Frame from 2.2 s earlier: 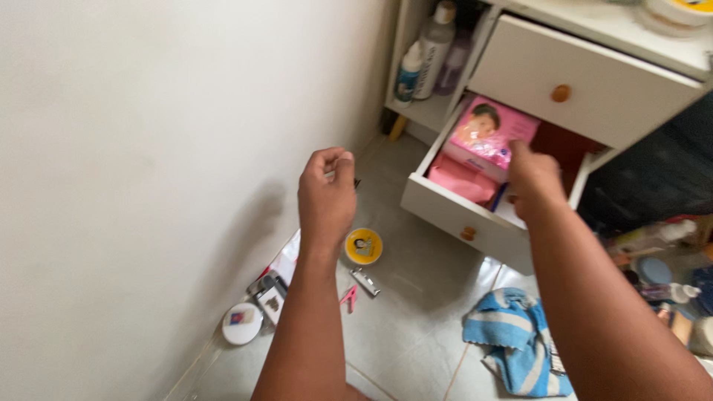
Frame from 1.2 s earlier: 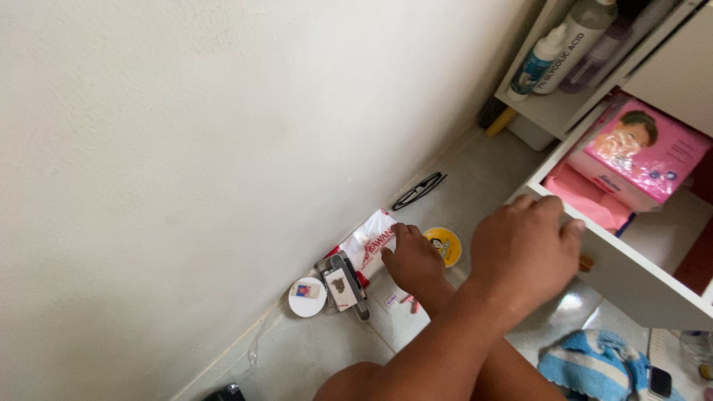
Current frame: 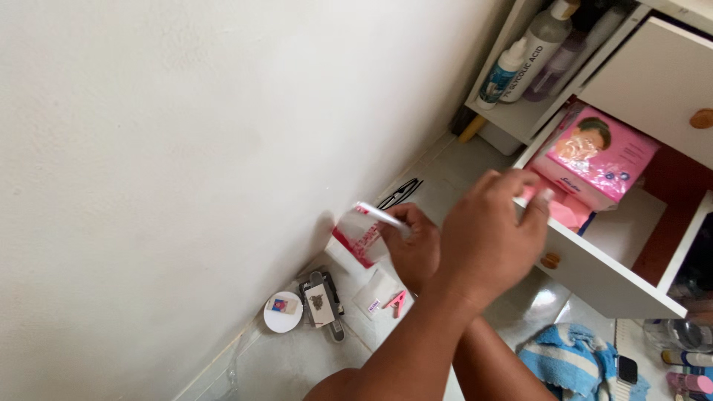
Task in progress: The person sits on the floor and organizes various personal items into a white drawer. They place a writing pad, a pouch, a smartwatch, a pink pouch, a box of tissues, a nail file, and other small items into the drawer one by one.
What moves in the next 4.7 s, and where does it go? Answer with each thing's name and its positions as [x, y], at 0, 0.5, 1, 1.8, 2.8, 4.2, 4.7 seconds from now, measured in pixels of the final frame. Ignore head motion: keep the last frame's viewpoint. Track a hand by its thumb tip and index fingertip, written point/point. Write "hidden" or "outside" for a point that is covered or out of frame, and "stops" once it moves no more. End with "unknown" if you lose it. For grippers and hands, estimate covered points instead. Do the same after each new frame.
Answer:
white and red plastic packet: [362, 234] [569, 169] [583, 215] [712, 212] [629, 239] [608, 233] [593, 235]
left hand: [546, 196]/[533, 184] [500, 175]/[488, 152] [544, 201]/[548, 194] [540, 194]/[538, 192] [543, 205]/[541, 207] [550, 208]/[546, 206] [553, 212]/[551, 210]
right hand: [383, 228]/[386, 226] [574, 135]/[593, 119] [606, 217]/[596, 198] outside [636, 287]/[627, 251] [619, 278]/[612, 225] [587, 273]/[600, 238]

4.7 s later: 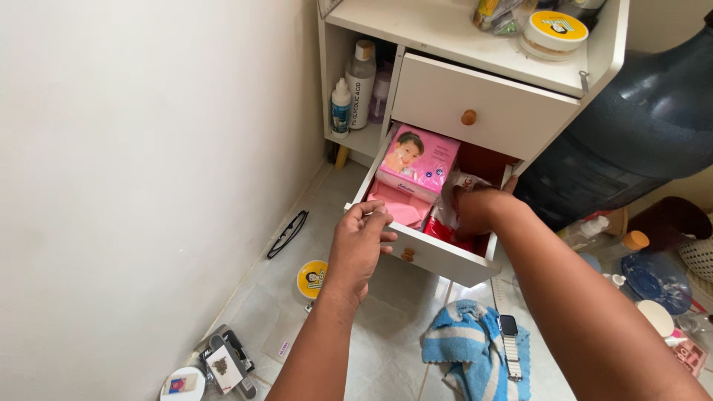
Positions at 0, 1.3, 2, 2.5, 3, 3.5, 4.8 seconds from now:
white and red plastic packet: [450, 208] [460, 193] stops
long clear nail file case: [235, 368] [235, 368] [225, 356] [262, 349] [353, 307] [421, 231] [410, 223]
white card with grey stripe: [224, 369] [224, 369] [214, 361] [249, 339] [356, 267] [450, 221] [385, 303]
small clear zip bag of metal pieces: [221, 365] [221, 365] [212, 360] [242, 349] [346, 277] [438, 219] [382, 298]
left hand: [382, 206]/[387, 203] [352, 210]/[344, 205] [374, 215]/[369, 216] [380, 215]/[377, 216] [332, 203]/[331, 198] [416, 249]/[417, 227] [400, 238]/[404, 228]
right hand: [454, 242]/[459, 208] [380, 290]/[386, 279] [231, 366]/[259, 335] [257, 354]/[272, 343] [358, 282]/[359, 279] [434, 219]/[429, 227] [383, 296]/[402, 282]

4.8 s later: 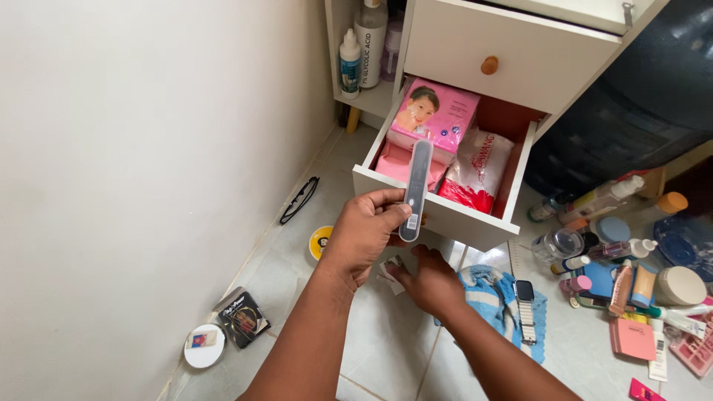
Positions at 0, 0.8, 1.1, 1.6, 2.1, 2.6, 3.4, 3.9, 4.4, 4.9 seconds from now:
long clear nail file case: [417, 190] [464, 210] [459, 207] [483, 205] [480, 197] [462, 154] [479, 170] [494, 156] [497, 156] [499, 171]
white card with grey stripe: [392, 275] [415, 278] [415, 278] [415, 278] [415, 278] [415, 278] hidden hidden hidden hidden
left hand: [407, 207]/[412, 198] [452, 230]/[457, 222] [459, 222]/[460, 218] [460, 222]/[472, 192] [446, 208]/[450, 214] [452, 191]/[448, 191] [461, 192]/[454, 180] [473, 177]/[473, 176] [482, 189]/[483, 180] [435, 230]/[427, 225]
right hand: [390, 269]/[411, 255] [469, 217]/[459, 227] [465, 218]/[453, 226] [499, 207]/[481, 209] [506, 204]/[493, 204] [558, 182]/[539, 188] [523, 197]/[514, 197] [518, 200]/[509, 199] [522, 196]/[513, 194] [448, 232]/[444, 228]

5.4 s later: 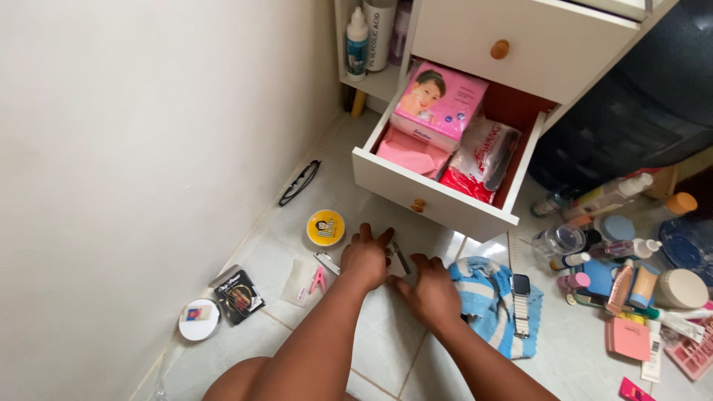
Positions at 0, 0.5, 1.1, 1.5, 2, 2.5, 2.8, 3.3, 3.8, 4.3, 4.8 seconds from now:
white card with grey stripe: [398, 261] [400, 260] [477, 268] [512, 245] [520, 237] [522, 229] [566, 204] [580, 197] [570, 188] [552, 189] [454, 188]
small clear zip bag of metal pieces: [387, 255] [380, 255] [460, 233] [472, 232] [487, 241] [488, 242] [439, 193] [449, 205] [455, 213] hidden hidden
left hand: [385, 260]/[389, 232] [382, 251]/[378, 239] [451, 229]/[453, 217] [457, 217]/[468, 220] [469, 222]/[483, 227] [481, 234]/[487, 233] [445, 186]/[447, 188] [463, 193]/[462, 193] [451, 219]/[454, 214] [463, 189]/[467, 193] [423, 166]/[431, 165]
right hand: [396, 282]/[415, 259] [408, 275]/[417, 267] [486, 279]/[474, 247] [521, 239]/[504, 239] [527, 230]/[510, 229] [519, 232]/[511, 235] [579, 208]/[571, 190] [603, 201]/[595, 193] [591, 193]/[585, 186] [575, 193]/[566, 189] [472, 180]/[471, 180]

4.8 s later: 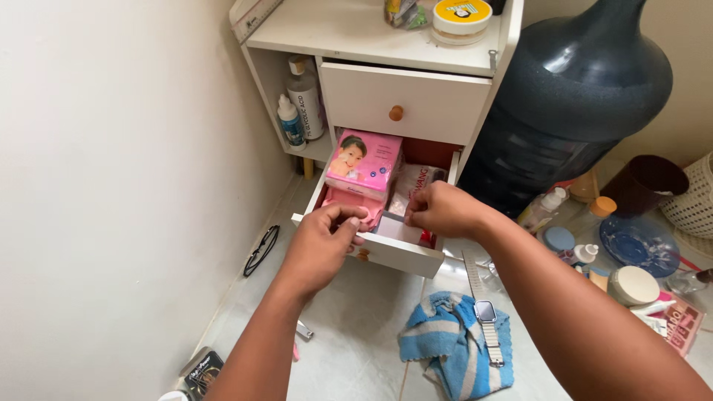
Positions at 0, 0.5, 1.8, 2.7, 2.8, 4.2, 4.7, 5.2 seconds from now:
white card with grey stripe: [399, 231] [399, 235] hidden hidden hidden [414, 239] stops
round jar with yellow lid: hidden hidden [303, 286] [389, 257] [403, 250] [425, 177] [425, 177] [419, 173]
left hand: [356, 221]/[366, 217] [337, 230]/[347, 229] [306, 305]/[299, 269] [402, 298]/[390, 217] [404, 287]/[398, 213] [397, 192]/[369, 148] [402, 193]/[381, 139] [410, 187]/[412, 182]
right hand: [412, 220]/[413, 220] [421, 239]/[420, 243] [455, 238]/[462, 230] [418, 257]/[408, 252] [428, 250]/[424, 246] [467, 226]/[462, 229] [463, 230]/[459, 231] [467, 226]/[463, 227]

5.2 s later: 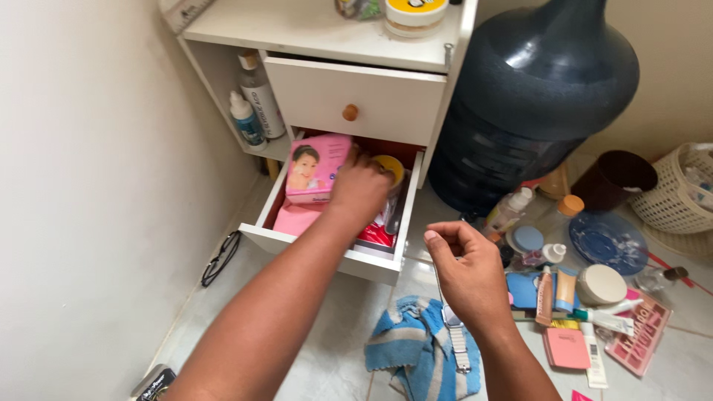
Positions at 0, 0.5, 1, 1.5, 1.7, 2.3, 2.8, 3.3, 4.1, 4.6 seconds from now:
pink facial cotton pack with woman's face: [317, 167] [317, 167] [323, 166] [332, 155] [334, 157] [333, 161] [337, 159] [319, 169] stops
metal nail clipper: [272, 342] [272, 342] [272, 342] [272, 342] [272, 342] [272, 342] [272, 342] [272, 342] [298, 317] [327, 317]
left hand: [378, 187]/[381, 181] [381, 178]/[382, 169] [359, 190]/[313, 145] [352, 190]/[326, 130] [358, 190]/[333, 129] [355, 189]/[337, 144] [363, 189]/[338, 138] [266, 201]/[261, 202] [286, 332]/[297, 319] [333, 309]/[335, 305]
right hand: [430, 233]/[427, 233] [429, 233]/[426, 233] [428, 236]/[425, 237] [423, 239]/[421, 238] [420, 238]/[416, 239] [419, 244]/[417, 245] [419, 238]/[417, 240] [387, 263]/[388, 256] [348, 352]/[353, 346] [344, 340]/[345, 324]

